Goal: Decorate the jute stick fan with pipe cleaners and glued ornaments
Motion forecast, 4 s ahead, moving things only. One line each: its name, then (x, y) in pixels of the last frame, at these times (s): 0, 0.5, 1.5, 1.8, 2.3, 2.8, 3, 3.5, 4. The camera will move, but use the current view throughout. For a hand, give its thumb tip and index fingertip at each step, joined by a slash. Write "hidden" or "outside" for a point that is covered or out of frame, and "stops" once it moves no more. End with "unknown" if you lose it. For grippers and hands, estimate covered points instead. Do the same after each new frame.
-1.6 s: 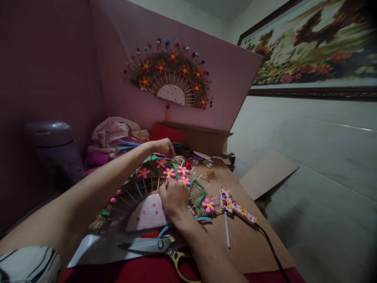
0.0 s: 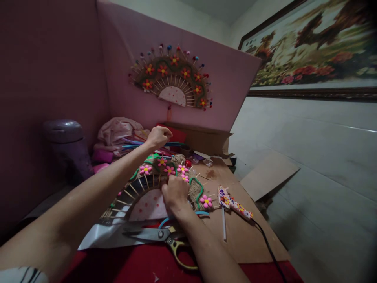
light blue pipe cleaner: (196, 213) (196, 213) (181, 213) (185, 201) (184, 195) (186, 196) (181, 195) (183, 201) (184, 206)
left hand: (168, 138)/(173, 137) (170, 162)/(169, 166) (171, 200)/(173, 205) (179, 210)/(177, 212) (175, 201)/(177, 199) (172, 202)/(173, 207) (163, 196)/(165, 200) (170, 213)/(169, 200) (166, 212)/(173, 203)
right hand: (167, 181)/(168, 183) (173, 172)/(175, 177) (194, 216)/(191, 218) (197, 207)/(194, 208) (200, 201)/(195, 201) (201, 194)/(198, 195) (200, 198)/(194, 190) (199, 233)/(196, 231) (195, 243)/(186, 230)

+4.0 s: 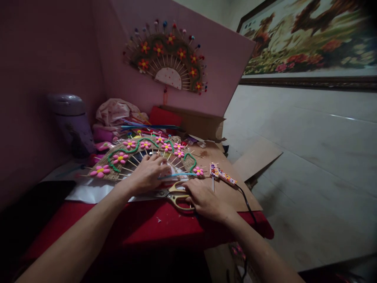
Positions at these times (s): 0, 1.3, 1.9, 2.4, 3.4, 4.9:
light blue pipe cleaner: (179, 175) (171, 173) (174, 175) (176, 174) (174, 173) (174, 173)
gold-handled scissors: (169, 193) (162, 207) (162, 207) (161, 207) (159, 200) (159, 200)
left hand: (164, 178)/(170, 172) (162, 175)/(169, 172) (163, 173)/(166, 172) (163, 163)/(161, 167) (166, 171)/(168, 161) (167, 175)/(167, 165)
right hand: (188, 198)/(181, 189) (180, 183)/(179, 183) (185, 186)/(185, 185) (178, 210)/(174, 202) (176, 136)/(172, 135) (174, 138)/(167, 135)

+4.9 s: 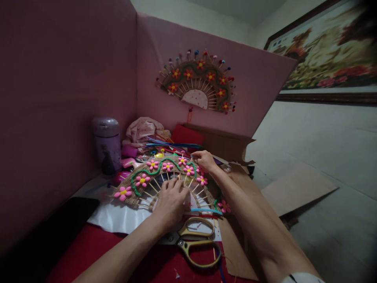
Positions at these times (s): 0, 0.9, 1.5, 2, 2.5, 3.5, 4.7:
light blue pipe cleaner: hidden hidden hidden hidden (102, 162) (204, 180) (199, 181)
left hand: (189, 206)/(190, 193) (189, 206)/(189, 193) (187, 204)/(187, 193) (192, 203)/(189, 191) (191, 206)/(192, 194) (184, 188)/(185, 193) (173, 185)/(181, 186)
right hand: (197, 158)/(190, 155) (199, 159)/(191, 155) (148, 164)/(147, 165) (81, 193)/(84, 198) (103, 145)/(105, 150) (218, 173)/(217, 176) (222, 176)/(220, 181)

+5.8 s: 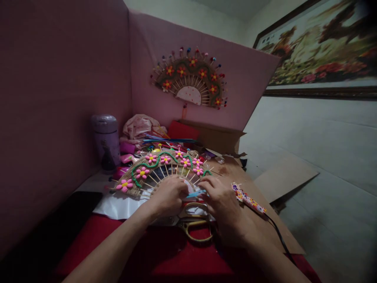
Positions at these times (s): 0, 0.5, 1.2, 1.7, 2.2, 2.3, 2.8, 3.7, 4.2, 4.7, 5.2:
yellow pipe cleaner: hidden hidden hidden (168, 122) (193, 73) (218, 116) (245, 158) (234, 176) (224, 184) (229, 176) (217, 178)
light blue pipe cleaner: (193, 197) (178, 201) hidden hidden (192, 203) stops
light blue pipe cleaner: (195, 193) (179, 194) hidden hidden (193, 194) stops
left hand: (182, 196)/(185, 199) (182, 185)/(179, 190) (189, 188)/(189, 194) (190, 186)/(189, 194) (183, 180)/(185, 182) (179, 174)/(182, 173) (187, 177)/(190, 176) (184, 180)/(186, 183) (187, 174)/(186, 176) (187, 180)/(188, 184) (188, 176)/(185, 182)
right hand: (201, 193)/(197, 187) (189, 205)/(187, 205) (163, 132)/(167, 131) (164, 109)/(163, 110) (199, 82)/(192, 85) (202, 109)/(195, 112) (200, 171)/(198, 171) (190, 178)/(190, 182) (191, 179)/(188, 180) stops

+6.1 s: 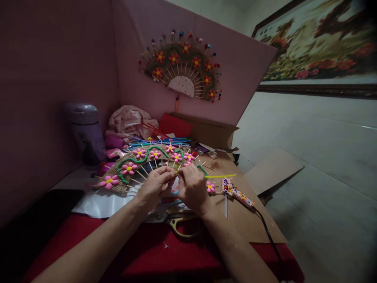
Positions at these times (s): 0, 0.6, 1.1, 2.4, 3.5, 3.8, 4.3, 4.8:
yellow pipe cleaner: (209, 177) (215, 168) (210, 179) (216, 174) (219, 171) (212, 178) (214, 176) (214, 175)

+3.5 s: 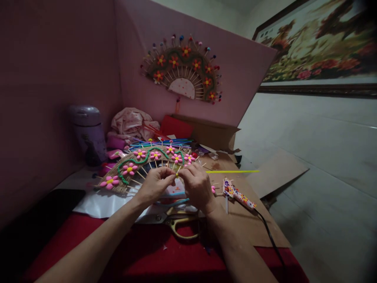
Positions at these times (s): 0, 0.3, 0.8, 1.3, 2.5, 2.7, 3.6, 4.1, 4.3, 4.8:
yellow pipe cleaner: (218, 171) (211, 179) (214, 176) (214, 176) (212, 178) (207, 181) (208, 183) (215, 174) (211, 181) (211, 187)

